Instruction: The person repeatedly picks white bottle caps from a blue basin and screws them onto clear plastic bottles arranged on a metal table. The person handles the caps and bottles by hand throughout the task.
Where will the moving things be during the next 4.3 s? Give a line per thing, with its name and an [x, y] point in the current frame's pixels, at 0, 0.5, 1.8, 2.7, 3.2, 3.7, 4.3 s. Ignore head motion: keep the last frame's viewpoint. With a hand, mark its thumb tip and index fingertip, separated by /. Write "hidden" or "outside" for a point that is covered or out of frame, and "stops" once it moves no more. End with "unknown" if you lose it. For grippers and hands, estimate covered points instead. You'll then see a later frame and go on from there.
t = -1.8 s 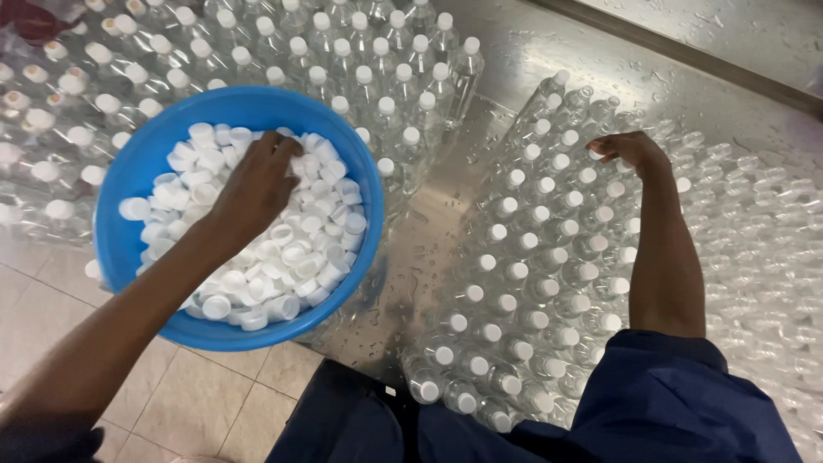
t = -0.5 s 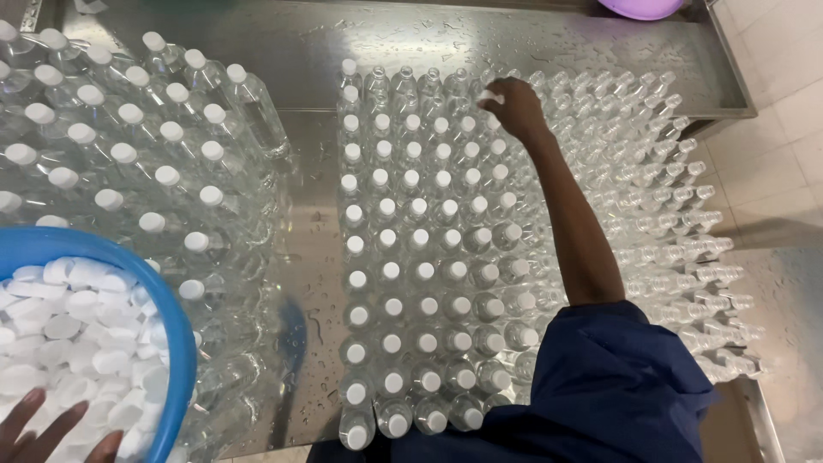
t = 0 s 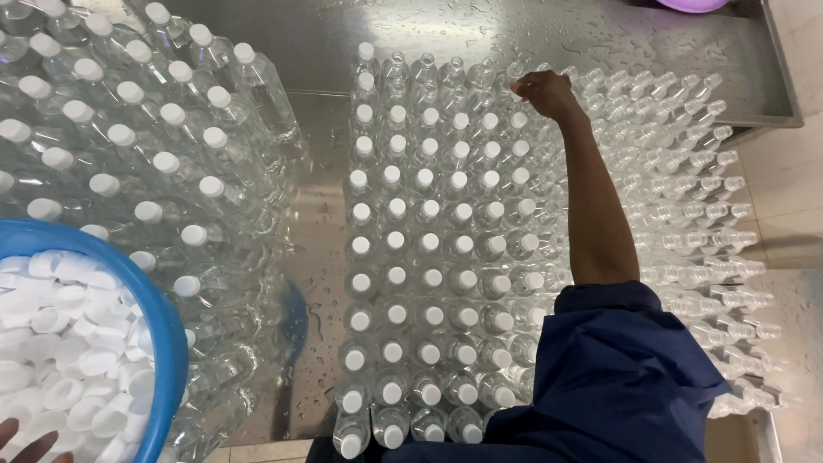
white bottle cap: [517, 87] [506, 96] stops
white bottle cap: hidden hidden [151, 370] [477, 88] [477, 94] [474, 88] [448, 110]
right hand: [510, 81]/[513, 90] [502, 89]/[500, 84] [186, 378]/[149, 378] [473, 86]/[475, 85] [474, 88]/[471, 85] [466, 83]/[472, 84] [409, 126]/[407, 95]

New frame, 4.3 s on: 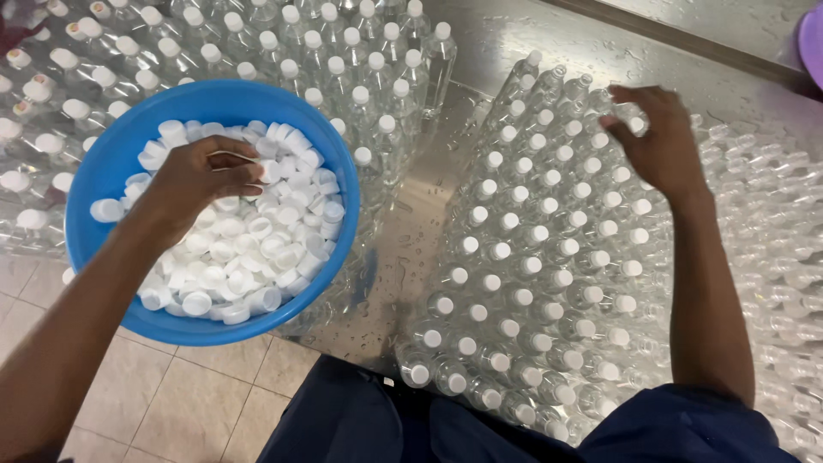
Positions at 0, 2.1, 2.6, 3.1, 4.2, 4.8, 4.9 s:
white bottle cap: [267, 171] [603, 119] [608, 104] hidden [615, 107] stops
white bottle cap: hidden hidden hidden hidden [522, 97] [589, 99] [586, 99]
right hand: [602, 121]/[608, 95] [601, 115]/[600, 115] [600, 97]/[613, 96] [563, 128]/[565, 114] [517, 101]/[520, 83] [583, 92]/[582, 96] [584, 92]/[581, 97]

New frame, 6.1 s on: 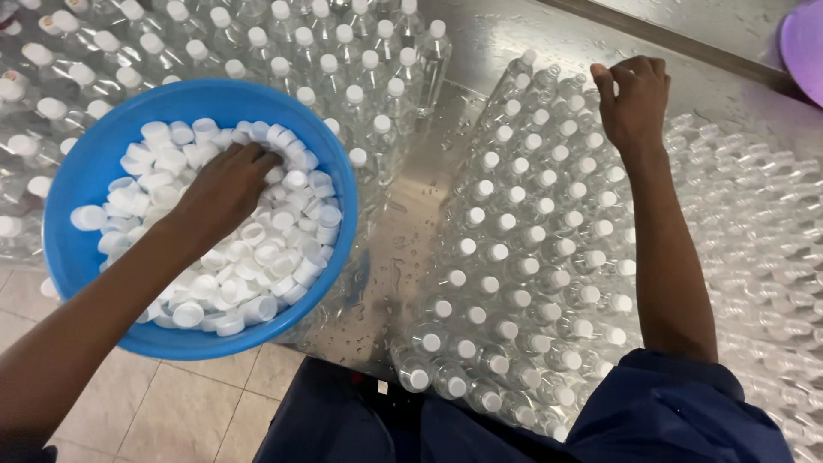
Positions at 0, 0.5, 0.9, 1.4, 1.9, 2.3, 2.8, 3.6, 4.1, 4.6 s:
blue basin of caps: [201, 219] [201, 219] [201, 219] [201, 219] [201, 219] [201, 219] [201, 219] [201, 219] [196, 220] [314, 235]
white bottle cap: hidden [211, 159] [320, 213] [515, 79] [551, 86] [553, 90] [548, 95] [548, 94] [556, 90] [556, 90]
left hand: [255, 183]/[279, 161] [195, 154]/[212, 166] [313, 221]/[335, 198] [268, 273]/[277, 238] [237, 299]/[239, 286] [227, 308]/[229, 293] [228, 300]/[232, 290] [217, 289]/[207, 256] [60, 243]/[103, 218] unknown
right hand: [596, 66]/[603, 84] [477, 194]/[479, 178] [324, 250]/[315, 207] [507, 83]/[507, 67] [541, 90]/[548, 81] [551, 84]/[548, 85] [546, 87]/[542, 88] [539, 88]/[542, 87] [350, 175]/[341, 157] [513, 220]/[494, 187]

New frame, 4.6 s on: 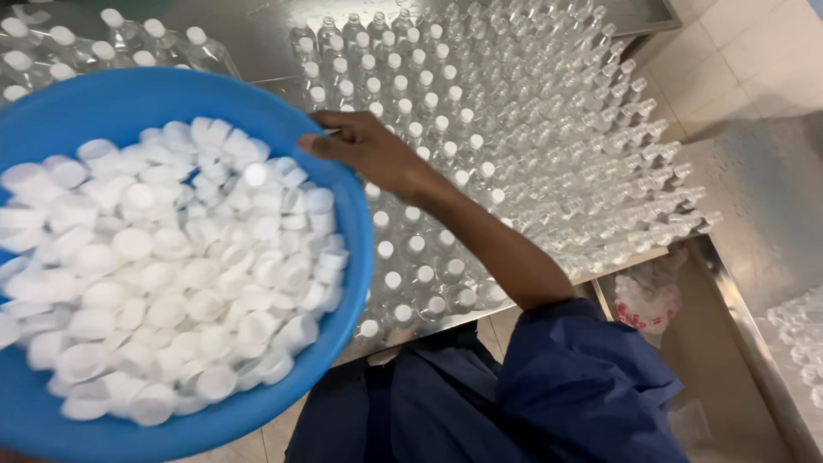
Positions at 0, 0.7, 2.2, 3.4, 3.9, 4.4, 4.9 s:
blue basin of caps: [161, 264] [447, 215] [427, 233] [420, 242] [433, 227] [437, 216] [429, 210]
white bottle cap: hidden hidden outside [425, 15] [424, 7] stops
right hand: [305, 141]/[283, 128] [515, 142]/[497, 147] outside [423, 14]/[418, 14] [417, 2]/outside [465, 206]/[454, 206] [576, 246]/[573, 241]

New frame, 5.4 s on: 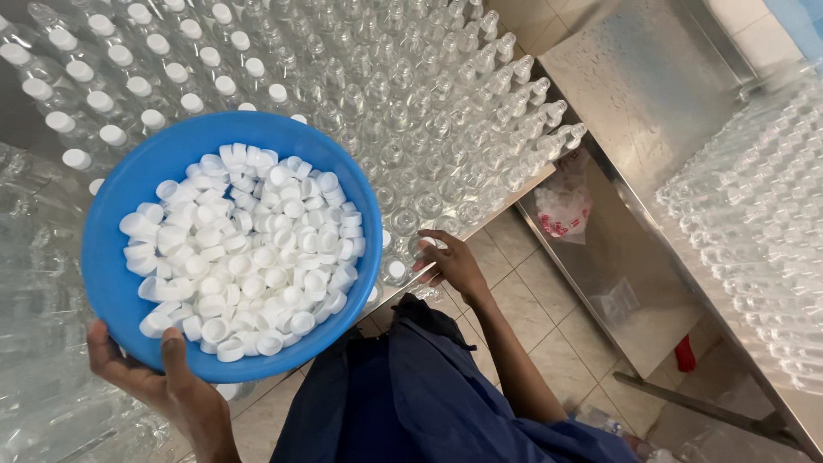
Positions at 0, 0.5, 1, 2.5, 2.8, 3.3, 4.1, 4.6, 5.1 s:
blue basin of caps: [231, 247] [237, 248] [237, 248] [238, 245] [146, 209] [83, 196] [139, 218] [140, 219] [119, 215]
white bottle cap: hidden hidden [258, 222] [340, 182] [262, 113] [135, 61] outside outside outside
left hand: [168, 327]/[100, 323] [153, 329]/[82, 329] [262, 230]/[265, 212] [110, 300]/[79, 266] [10, 283]/outside outside [11, 277]/outside [11, 281]/outside outside
right hand: [420, 241]/[416, 235] [421, 238]/[411, 236] [427, 231]/[428, 218] [316, 172]/[327, 185] [233, 93]/[254, 112] [118, 50]/[155, 71] outside outside outside

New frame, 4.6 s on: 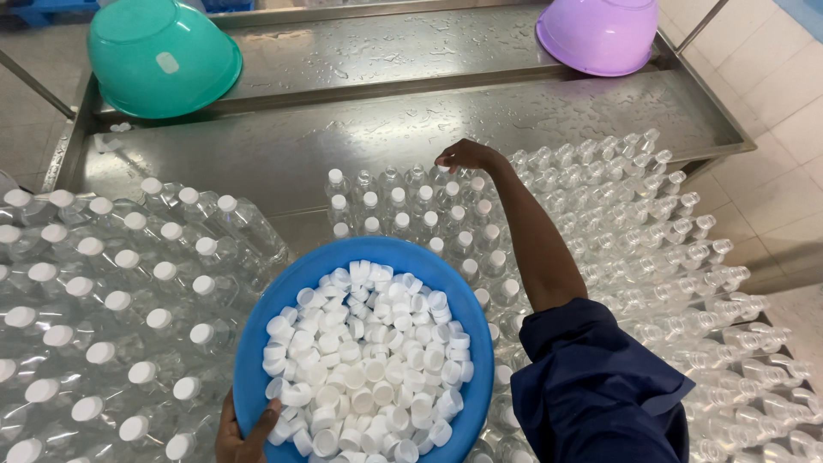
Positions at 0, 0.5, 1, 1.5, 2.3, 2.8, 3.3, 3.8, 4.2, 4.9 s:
white bottle cap: hidden hidden [343, 275] [370, 198] [415, 166] [418, 166] [411, 170] hidden hidden hidden
white bottle cap: hidden hidden hidden hidden hidden hidden hidden hidden [357, 210] [386, 168]
right hand: [437, 159]/[438, 163] [436, 158]/[435, 161] [355, 273]/[346, 276] [372, 215]/[358, 188] [408, 165]/[411, 165] [418, 165]/[411, 165] [390, 154]/[396, 146] [318, 300]/[301, 297] [362, 217]/[342, 201] [381, 170]/[381, 171]

